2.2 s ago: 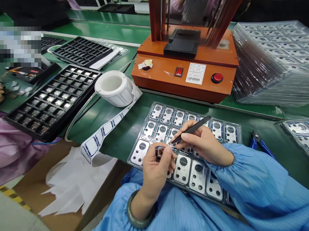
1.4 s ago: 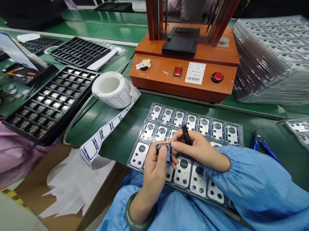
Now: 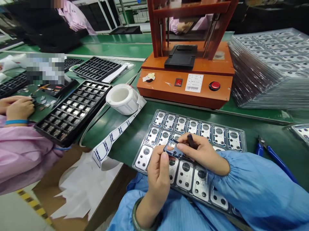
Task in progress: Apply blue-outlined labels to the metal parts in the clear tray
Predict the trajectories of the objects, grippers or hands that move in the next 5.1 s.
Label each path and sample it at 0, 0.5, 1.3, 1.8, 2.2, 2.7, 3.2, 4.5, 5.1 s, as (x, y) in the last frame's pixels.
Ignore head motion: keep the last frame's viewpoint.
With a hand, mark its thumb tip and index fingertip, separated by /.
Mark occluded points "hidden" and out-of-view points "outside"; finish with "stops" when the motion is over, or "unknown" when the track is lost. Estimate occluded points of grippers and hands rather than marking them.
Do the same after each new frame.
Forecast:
black tweezers: (192, 142) (190, 143) (189, 146) (188, 145) (188, 146) (188, 148) (187, 151) (187, 152) (188, 147)
small metal frame with blue label: (173, 150) (177, 158) (180, 168) (180, 167) (179, 167) (180, 168) (180, 170) (180, 168) (176, 158)
left hand: (164, 154)/(170, 149) (162, 159)/(165, 160) (171, 170)/(170, 173) (171, 169)/(168, 173) (170, 168)/(166, 173) (170, 169)/(166, 173) (171, 171)/(168, 174) (170, 164)/(166, 172) (170, 160)/(168, 163)
right hand: (176, 145)/(176, 146) (176, 154)/(174, 152) (177, 163)/(176, 161) (177, 162)/(176, 160) (177, 162)/(176, 161) (177, 162)/(176, 162) (177, 165)/(176, 165) (177, 162)/(178, 164) (175, 152)/(176, 153)

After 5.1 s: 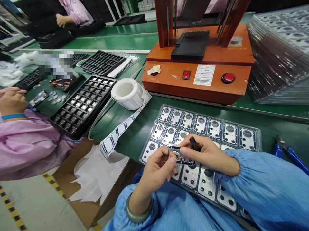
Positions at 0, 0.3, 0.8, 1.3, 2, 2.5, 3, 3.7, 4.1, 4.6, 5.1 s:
black tweezers: (195, 145) (199, 136) (199, 134) (191, 147) (190, 153) (188, 151) (187, 149) (186, 145) (186, 144) stops
small metal frame with blue label: (181, 156) (162, 162) (163, 156) (161, 154) (159, 153) (158, 152) (159, 152) stops
left hand: (175, 157)/(173, 160) (164, 155)/(167, 165) (171, 155)/(165, 157) (168, 153)/(165, 153) (167, 151)/(163, 153) (167, 150)/(163, 152) (167, 149)/(162, 152) (168, 150)/(164, 153) stops
right hand: (180, 149)/(181, 151) (187, 139)/(183, 147) (187, 140)/(184, 139) (171, 154)/(172, 149) (169, 154)/(168, 151) (169, 153)/(167, 148) (170, 150)/(168, 146) (169, 146)/(167, 144) stops

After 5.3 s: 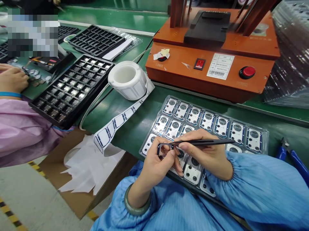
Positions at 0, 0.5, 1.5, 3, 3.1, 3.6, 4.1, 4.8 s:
black tweezers: (203, 142) (203, 141) (202, 147) (203, 156) (202, 151) (206, 154) (203, 164) (204, 161)
left hand: (176, 149)/(170, 151) (177, 149)/(170, 150) (175, 148)/(170, 145) stops
right hand: (180, 144)/(180, 143) (181, 143)/(181, 142) (179, 150)/(179, 148) (179, 152)/(177, 151) (178, 148)/(178, 149) (180, 152)/(180, 151) (180, 158)/(176, 154) (180, 156)/(175, 153)

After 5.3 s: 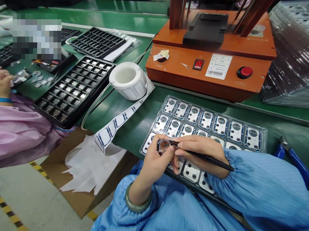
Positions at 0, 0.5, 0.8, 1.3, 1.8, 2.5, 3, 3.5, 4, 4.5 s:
black tweezers: (203, 157) (203, 157) (198, 168) (201, 170) (202, 165) (204, 152) (205, 151) (204, 148) (201, 142) (201, 143)
right hand: (179, 153)/(176, 150) (180, 154)/(176, 151) (177, 155)/(170, 157) (179, 159)/(173, 154) (179, 156)/(176, 153) (180, 152)/(178, 149) (181, 150)/(179, 149) (181, 149)/(179, 147) (181, 146)/(180, 142) (181, 147)/(181, 143)

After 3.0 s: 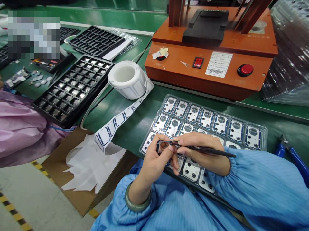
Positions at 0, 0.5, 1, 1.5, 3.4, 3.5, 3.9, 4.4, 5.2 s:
black tweezers: (204, 150) (203, 148) (200, 141) (201, 143) hidden hidden (190, 172) (195, 174) (199, 156)
right hand: (180, 150)/(178, 148) (180, 149)/(178, 146) (180, 145)/(180, 142) (180, 146)/(180, 143) unknown

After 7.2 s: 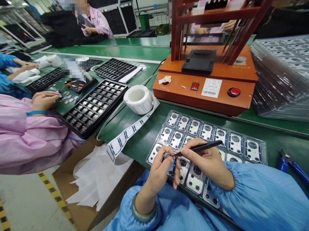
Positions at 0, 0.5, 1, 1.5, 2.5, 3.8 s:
right hand: (182, 149)/(185, 153) (183, 148)/(184, 151) (181, 150)/(182, 150) (182, 150)/(183, 151) (182, 150)/(184, 151) (183, 155)/(185, 153)

